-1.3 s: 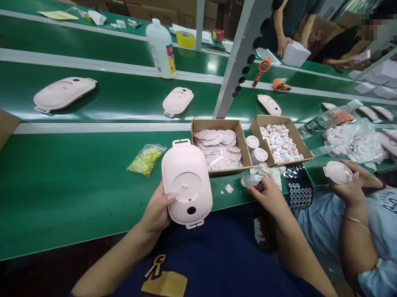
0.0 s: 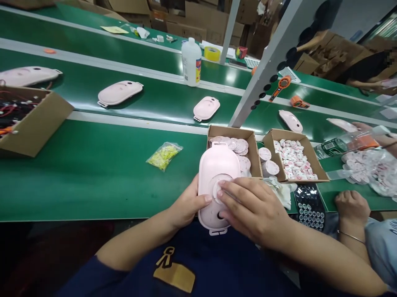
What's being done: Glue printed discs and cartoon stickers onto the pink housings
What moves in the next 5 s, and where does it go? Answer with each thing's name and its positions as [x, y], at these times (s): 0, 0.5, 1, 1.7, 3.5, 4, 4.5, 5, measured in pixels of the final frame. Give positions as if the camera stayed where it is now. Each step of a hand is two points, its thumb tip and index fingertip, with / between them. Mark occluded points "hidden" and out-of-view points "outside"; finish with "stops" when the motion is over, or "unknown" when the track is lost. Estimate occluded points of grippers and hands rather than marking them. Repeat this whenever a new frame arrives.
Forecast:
pink plastic housing: [218, 188] [218, 196] [216, 193] [222, 195] [189, 179] [194, 182] [195, 192] [202, 191]
small clear glue bottle: [260, 187] [261, 186] [262, 185] [258, 226] [259, 188] stops
round printed disc: [222, 188] [219, 199] [214, 195] [220, 215] [186, 184] [191, 187] [191, 198] [198, 197]
left hand: [213, 195]/[217, 171] [212, 201]/[217, 179] [214, 197]/[213, 178] [212, 216]/[220, 188] [194, 185]/[183, 165] [199, 189]/[187, 167] [197, 198]/[188, 182] [203, 196]/[195, 183]
right hand: [225, 211]/[219, 195] [237, 231]/[226, 210] [256, 189]/[260, 181] [258, 229]/[249, 211] [256, 192]/[262, 181] [296, 175]/[290, 168] unknown

